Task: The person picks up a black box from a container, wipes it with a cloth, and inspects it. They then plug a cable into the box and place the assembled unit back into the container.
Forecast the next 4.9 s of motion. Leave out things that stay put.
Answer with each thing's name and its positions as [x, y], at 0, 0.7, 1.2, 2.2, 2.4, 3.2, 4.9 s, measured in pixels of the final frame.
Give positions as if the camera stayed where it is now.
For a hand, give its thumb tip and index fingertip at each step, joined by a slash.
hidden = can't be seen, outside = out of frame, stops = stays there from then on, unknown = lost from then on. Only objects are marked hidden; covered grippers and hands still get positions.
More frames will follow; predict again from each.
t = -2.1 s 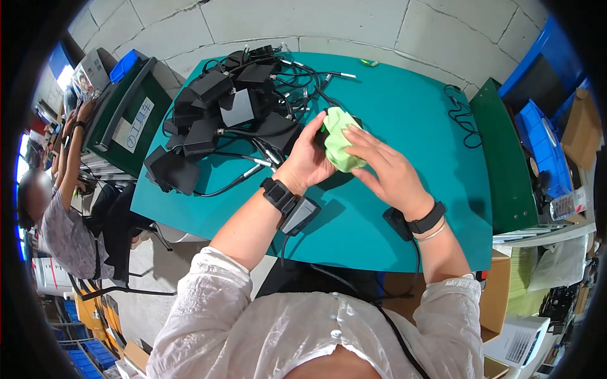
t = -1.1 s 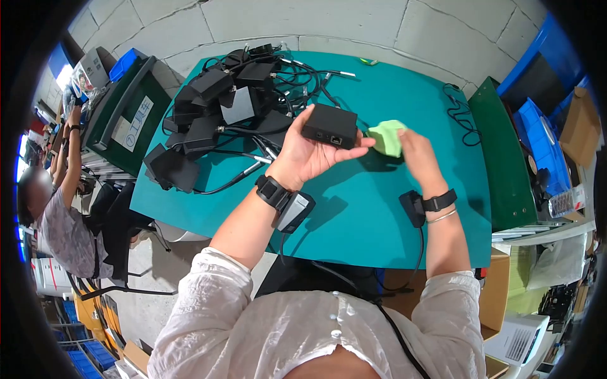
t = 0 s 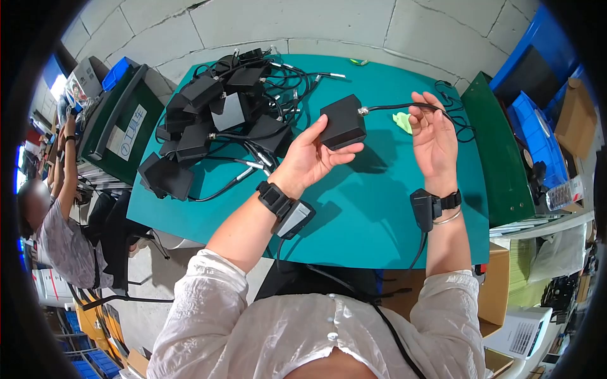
black box with cable: [342, 122] [316, 122] [312, 119] [333, 108] [333, 110] [442, 223] hidden
left hand: [319, 114]/[348, 119] [307, 114]/[323, 119] [305, 110]/[311, 111] [337, 130]/[332, 110] [338, 133]/[331, 111] [405, 248]/[427, 212] [305, 185]/[316, 162]
right hand: [441, 109]/[426, 93] [444, 112]/[437, 104] [395, 135]/[391, 127] [417, 116]/[416, 110] [411, 121]/[409, 111] [442, 260]/[467, 209] [423, 284]/[421, 285]

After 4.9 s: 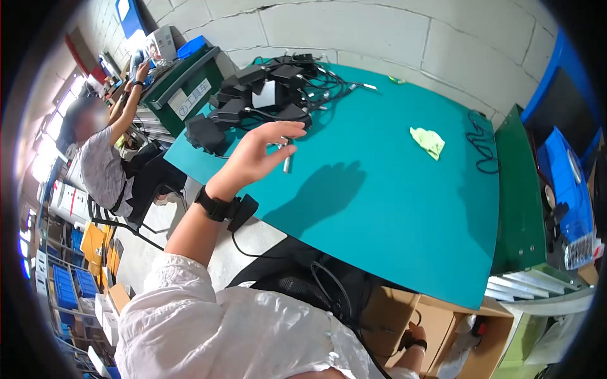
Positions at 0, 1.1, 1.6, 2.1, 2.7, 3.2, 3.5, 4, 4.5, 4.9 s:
light green cloth: [428, 142] [428, 142] [428, 142] [422, 140] [321, 105] [325, 105] [377, 130] [352, 109] stops
black box with cable: hidden [352, 100] [358, 142] [347, 134] [344, 140] [351, 146] [348, 123] [357, 137] [358, 139] [353, 140]
left hand: [290, 148]/[302, 131] [339, 117]/[321, 72] [347, 107]/[367, 119] [332, 103]/[360, 114] [331, 106]/[350, 113] [336, 111]/[357, 120] [325, 95]/[353, 109] [333, 99]/[363, 122] [333, 99]/[361, 119] [327, 92]/[368, 112]
right hand: [411, 323]/[409, 324] [374, 93]/[356, 102] [369, 123]/[367, 119] [418, 149]/[419, 139] [327, 136]/[333, 111] [352, 128]/[351, 116] [411, 127]/[419, 123] [376, 120]/[365, 131] [373, 120]/[363, 132] [371, 118]/[366, 120]

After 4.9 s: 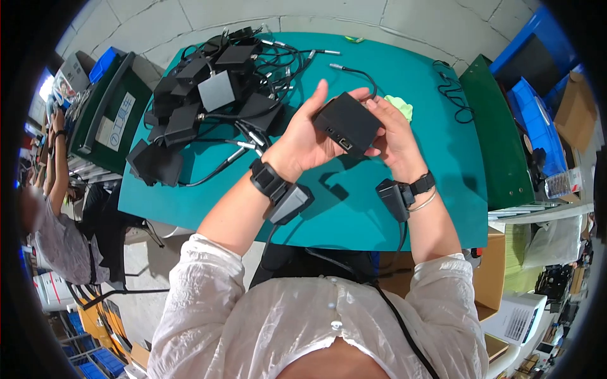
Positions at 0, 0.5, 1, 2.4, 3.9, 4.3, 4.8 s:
black box with cable: [347, 124] [338, 104] [293, 86] [319, 81] [328, 104] [328, 101] [348, 107]
left hand: [321, 78]/[370, 95] [330, 93]/[340, 94] [284, 75]/[295, 76] [323, 95]/[316, 71] [322, 91]/[332, 94] [322, 89]/[333, 91] [343, 98]/[349, 94]
right hand: [371, 100]/[363, 101] [399, 92]/[391, 86] [453, 93]/[443, 85] [448, 94]/[443, 89] [437, 96]/[451, 84] [422, 111]/[433, 103] [380, 116]/[380, 106]

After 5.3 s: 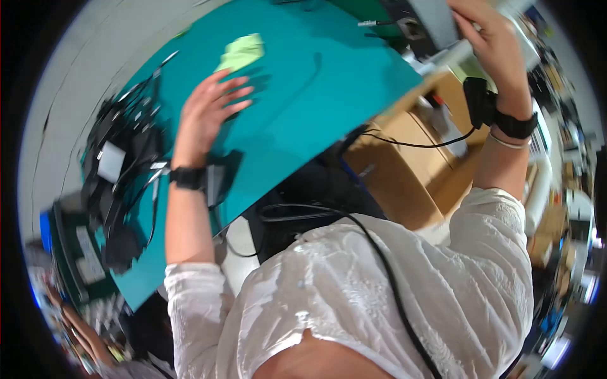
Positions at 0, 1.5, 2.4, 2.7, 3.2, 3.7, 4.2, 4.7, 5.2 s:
light green cloth: [241, 53] [241, 53] [241, 53] [241, 53] [241, 53] [241, 53] [235, 57] [229, 61] [229, 55]
black box with cable: [427, 24] [385, 164] hidden hidden hidden hidden hidden hidden hidden
black box with cable: [109, 207] [109, 207] [109, 207] [109, 204] [107, 200] [142, 109] [205, 64] [189, 96] [178, 97]
left hand: [211, 84]/[231, 71] [214, 91]/[215, 84] [137, 127]/[138, 120] [105, 172]/[97, 171] [126, 202]/[100, 187] [169, 115]/[125, 100] [157, 79]/[176, 71] [164, 87]/[195, 69] [155, 90]/[190, 69]
right hand: [453, 20]/[443, 1] [392, 160]/[390, 161] [429, 47]/[422, 41] [258, 12]/[252, 11] [239, 39]/[234, 44] [186, 72]/[191, 91] [213, 32]/[205, 46] [220, 51]/[222, 52] [236, 55]/[235, 51]

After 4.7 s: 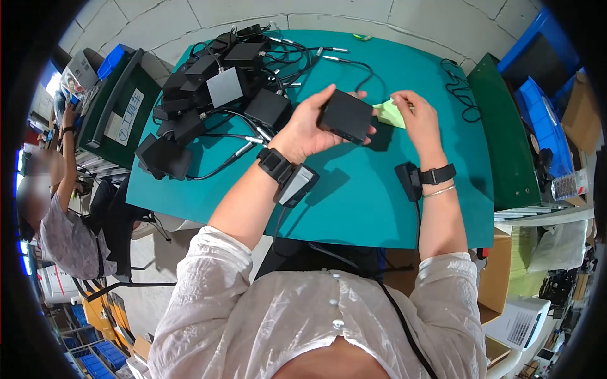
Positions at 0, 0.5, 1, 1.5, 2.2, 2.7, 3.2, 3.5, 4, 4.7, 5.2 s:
light green cloth: [390, 113] [393, 106] [328, 113] [321, 122] [333, 105] [417, 113] stops
black box with cable: [347, 117] [339, 110] [340, 137] [342, 138] [346, 139] [323, 106] [348, 117] [352, 109] [280, 80] [307, 79] [300, 79]
left hand: [334, 86]/[368, 98] [325, 81]/[366, 95] [321, 90]/[353, 99] [322, 88]/[353, 94] [326, 94]/[358, 103] [317, 76]/[358, 94] [323, 76]/[370, 101] [347, 95]/[362, 98] [273, 65]/[288, 63] [291, 69]/[297, 68] [300, 71]/[303, 67]
right hand: [394, 101]/[393, 101] [398, 112]/[399, 107] [344, 133]/[330, 107] [338, 144]/[321, 118] [351, 129]/[335, 111] [433, 99]/[436, 98] [386, 92]/[367, 95] [401, 88]/[382, 90] [460, 89]/[450, 80] [416, 92]/[412, 86] [423, 89]/[416, 84]

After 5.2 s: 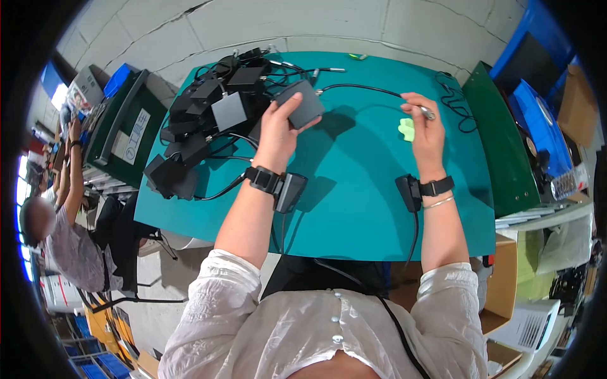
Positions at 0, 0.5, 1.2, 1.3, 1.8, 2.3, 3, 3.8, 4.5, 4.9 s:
black box with cable: [299, 104] [332, 109] [329, 121] [328, 121] [332, 132] [339, 137] [537, 199] hidden hidden hidden
left hand: [299, 95]/[302, 91] [340, 124]/[339, 99] [317, 106]/[334, 110] [317, 106]/[334, 111] [327, 110]/[341, 119] [326, 109]/[337, 114] [345, 129]/[352, 136] [335, 136]/[342, 137] [236, 103]/[213, 108] [247, 109]/[214, 109]
right hand: [415, 106]/[409, 101] [429, 103]/[424, 99] [426, 103]/[424, 99] [425, 103]/[423, 99] [388, 118]/[386, 116] [364, 154]/[366, 142] [541, 232]/[547, 219] [432, 314]/[430, 314] [429, 314]/[429, 305] [486, 290]/[487, 290]

